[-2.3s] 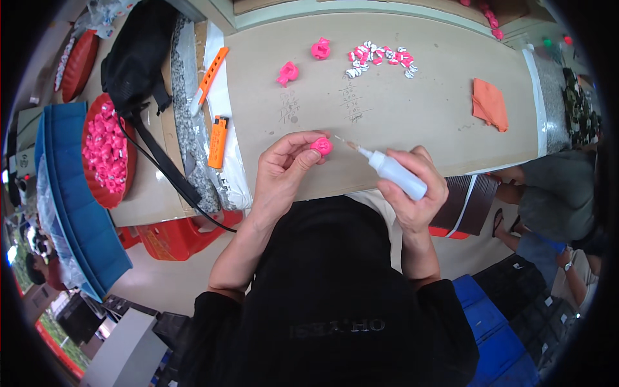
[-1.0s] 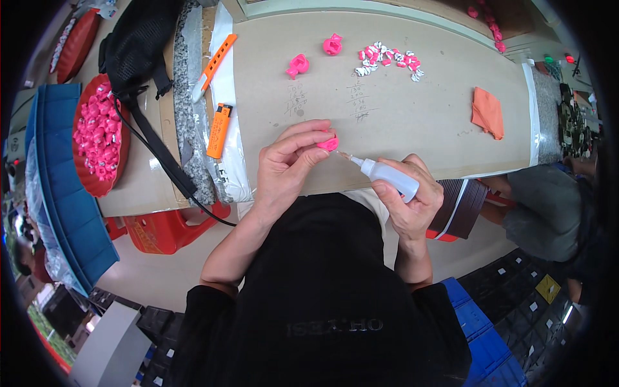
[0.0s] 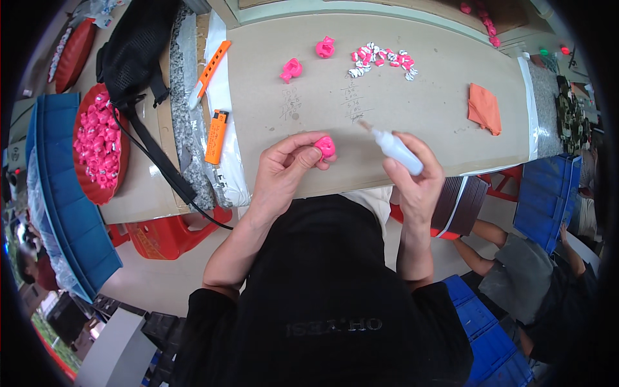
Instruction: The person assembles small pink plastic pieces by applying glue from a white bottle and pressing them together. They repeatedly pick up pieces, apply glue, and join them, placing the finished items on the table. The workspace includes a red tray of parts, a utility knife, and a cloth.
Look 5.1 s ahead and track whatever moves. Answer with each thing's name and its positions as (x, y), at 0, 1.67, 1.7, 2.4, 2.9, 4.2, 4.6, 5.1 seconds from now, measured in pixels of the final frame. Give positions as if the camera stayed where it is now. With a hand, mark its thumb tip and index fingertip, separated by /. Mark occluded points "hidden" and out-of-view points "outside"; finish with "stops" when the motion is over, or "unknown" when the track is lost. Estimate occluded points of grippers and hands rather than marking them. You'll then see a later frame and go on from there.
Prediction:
white glue bottle: (398, 152) (337, 111) (337, 111) (337, 111) (337, 111) (337, 111) (337, 111) (396, 146)
pink plastic toy piece: (325, 147) (340, 157) (341, 158) (347, 174) (346, 174) (330, 162) (261, 88) (284, 144)
pink plastic toy piece: (291, 70) (291, 70) (291, 70) (291, 70) (291, 70) (291, 70) (291, 70) (320, 124)
small pink and white striped part: (355, 73) (352, 156) (351, 156) (355, 170) (353, 171) (339, 160) hidden hidden
left hand: (318, 152)/(324, 134) (339, 169)/(335, 148) (340, 170)/(336, 149) (339, 177)/(348, 167) (339, 174)/(348, 165) (324, 167)/(329, 151) (297, 81)/(276, 69) (316, 129)/(317, 117)
right hand: (384, 161)/(394, 139) (360, 158)/(357, 153) (359, 160)/(355, 155) (358, 173)/(355, 169) (355, 173)/(354, 169) (356, 169)/(355, 160) (333, 127)/(344, 100) (384, 153)/(394, 130)

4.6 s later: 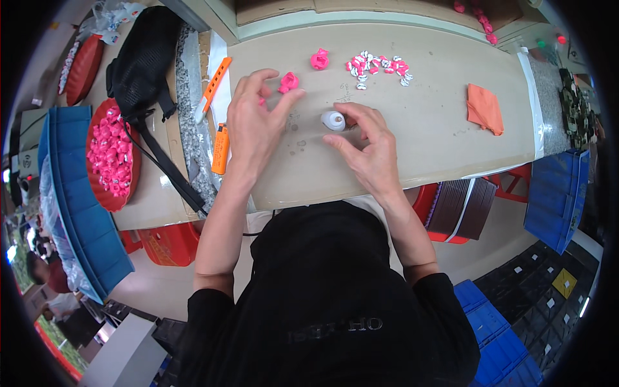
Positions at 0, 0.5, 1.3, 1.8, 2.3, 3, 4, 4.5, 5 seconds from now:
white glue bottle: (334, 120) (391, 151) (384, 182) (386, 183) (387, 179) (328, 123) stops
pink plastic toy piece: (261, 101) (284, 154) (296, 169) (292, 169) (294, 169) (291, 174) (307, 183) (310, 184) (310, 189)
pink plastic toy piece: (288, 82) (317, 133) (324, 155) (321, 154) (322, 155) (316, 160) (343, 171) (345, 177) (346, 178)
small pink and white striped part: (361, 86) (361, 86) (361, 86) (361, 86) (361, 86) (361, 86) (350, 174) stops
left hand: (295, 93)/(275, 82) (313, 138)/(315, 126) (320, 161)/(323, 147) (319, 164)/(322, 149) (320, 163)/(322, 150) (313, 167)/(314, 155) (336, 174)/(346, 161) (341, 177)/(350, 164) (342, 181)/(350, 166)
right hand: (331, 136)/(340, 109) (380, 159)/(389, 135) (372, 187)/(381, 163) (374, 188)/(382, 165) (376, 185)/(385, 161) (335, 136)/(340, 115) (356, 179)/(357, 171) stops

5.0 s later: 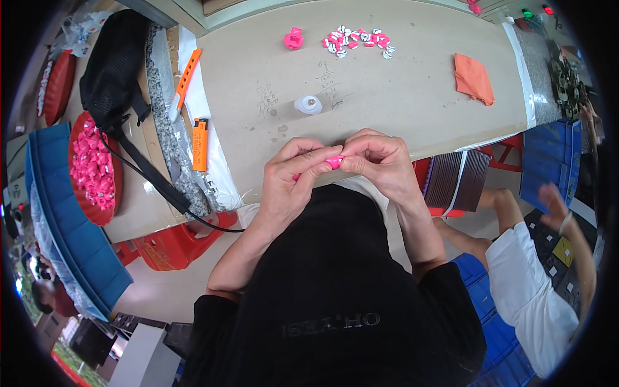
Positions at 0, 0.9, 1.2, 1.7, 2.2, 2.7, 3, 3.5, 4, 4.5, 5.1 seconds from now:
white glue bottle: (309, 104) (309, 104) (309, 104) (309, 104) (309, 104) (309, 104) (309, 104) (311, 106) (368, 109) stops
pink plastic toy piece: (297, 177) (317, 150) (316, 149) (303, 160) (289, 171) (295, 176) (291, 174) (278, 176) (277, 171) (276, 168) (281, 162)
pink plastic toy piece: (334, 162) (331, 165) (331, 164) (330, 164) (327, 156) (320, 153) (316, 152) (302, 151) (300, 145) (300, 143) (286, 133)
small pink and white striped part: (340, 160) (337, 163) (337, 162) (335, 163) (336, 159) (325, 162) (320, 161) (305, 160) (305, 153) (305, 151) hidden
left hand: (329, 164)/(336, 148) (319, 164)/(335, 152) (313, 164)/(335, 152) (323, 163)/(333, 151) (317, 156)/(324, 137) (326, 163)/(326, 135) (322, 162)/(322, 135) (307, 160)/(308, 135) (305, 153)/(303, 127) (306, 152)/(303, 125) (269, 133)/(287, 117)

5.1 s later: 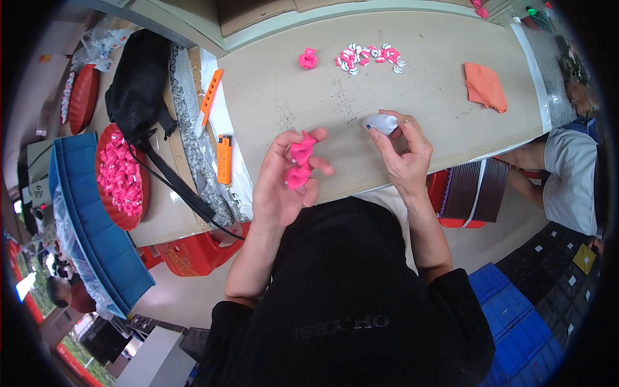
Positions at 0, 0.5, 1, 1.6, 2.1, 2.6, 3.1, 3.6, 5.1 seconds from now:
white glue bottle: (380, 124) (380, 126) (382, 130) (387, 178) (382, 175) (386, 176) (391, 171) (340, 110) (335, 112)
pink plastic toy piece: (298, 176) (298, 164) (298, 153) (290, 175) (290, 176) (290, 178) (290, 177) (290, 182) (312, 180)
pink plastic toy piece: (302, 150) (304, 146) (306, 143) (297, 166) (296, 168) (299, 168) (296, 169) (296, 173) (319, 172)
pink plastic toy piece: (308, 59) (307, 61) (333, 136) (322, 155) (322, 155) (321, 154) (322, 156) (321, 160) (346, 168)
small pink and white striped part: hidden hidden (352, 71) (352, 71) (352, 71) (352, 71) (352, 71) (352, 71) (348, 162)
left hand: (286, 150)/(303, 135) (308, 70)/(308, 47) (334, 145)/(335, 133) (325, 168)/(322, 149) (326, 168)/(323, 148) (321, 166)/(320, 148) (325, 169)/(320, 151) (324, 174)/(320, 157) (347, 177)/(350, 165)
right hand: (375, 132)/(383, 115) (373, 134)/(382, 117) (371, 140)/(379, 117) (372, 187)/(381, 158) (371, 181)/(377, 157) (374, 179)/(381, 158) (380, 177)/(387, 155) (339, 124)/(344, 103) (357, 166)/(355, 156)

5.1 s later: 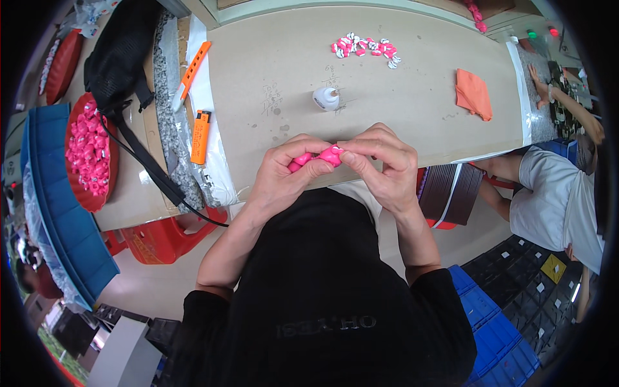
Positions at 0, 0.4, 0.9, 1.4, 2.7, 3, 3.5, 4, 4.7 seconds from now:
pink plastic toy piece: (294, 166) (296, 170) (296, 171) (295, 172) (295, 172) (292, 173) (292, 172) (297, 178) (274, 174)
pink plastic toy piece: (303, 159) (306, 162) (305, 164) (302, 165) (303, 166) (301, 166) (299, 166) (309, 167) (285, 163)
pink plastic toy piece: (331, 157) (334, 169) (335, 171) (333, 171) (330, 170) (330, 171) (331, 153) (327, 156) (302, 150)
small pink and white striped part: (337, 149) (343, 164) (344, 167) (341, 167) (339, 167) (339, 169) (340, 157) (335, 163) (308, 157)
left hand: (331, 166)/(336, 154) (330, 169)/(332, 159) (333, 177)/(334, 165) (333, 176)/(333, 164) (328, 173)/(332, 165) (329, 175)/(333, 166) (329, 166)/(325, 136) (333, 168)/(332, 138) (312, 163)/(303, 132)
right hand: (344, 155)/(343, 145) (349, 172)/(347, 162) (346, 169)/(343, 166) (342, 169)/(342, 167) (340, 167)/(341, 167) (340, 169)/(339, 169) (347, 158)/(340, 152) (344, 163)/(335, 155) (343, 126)/(356, 100)

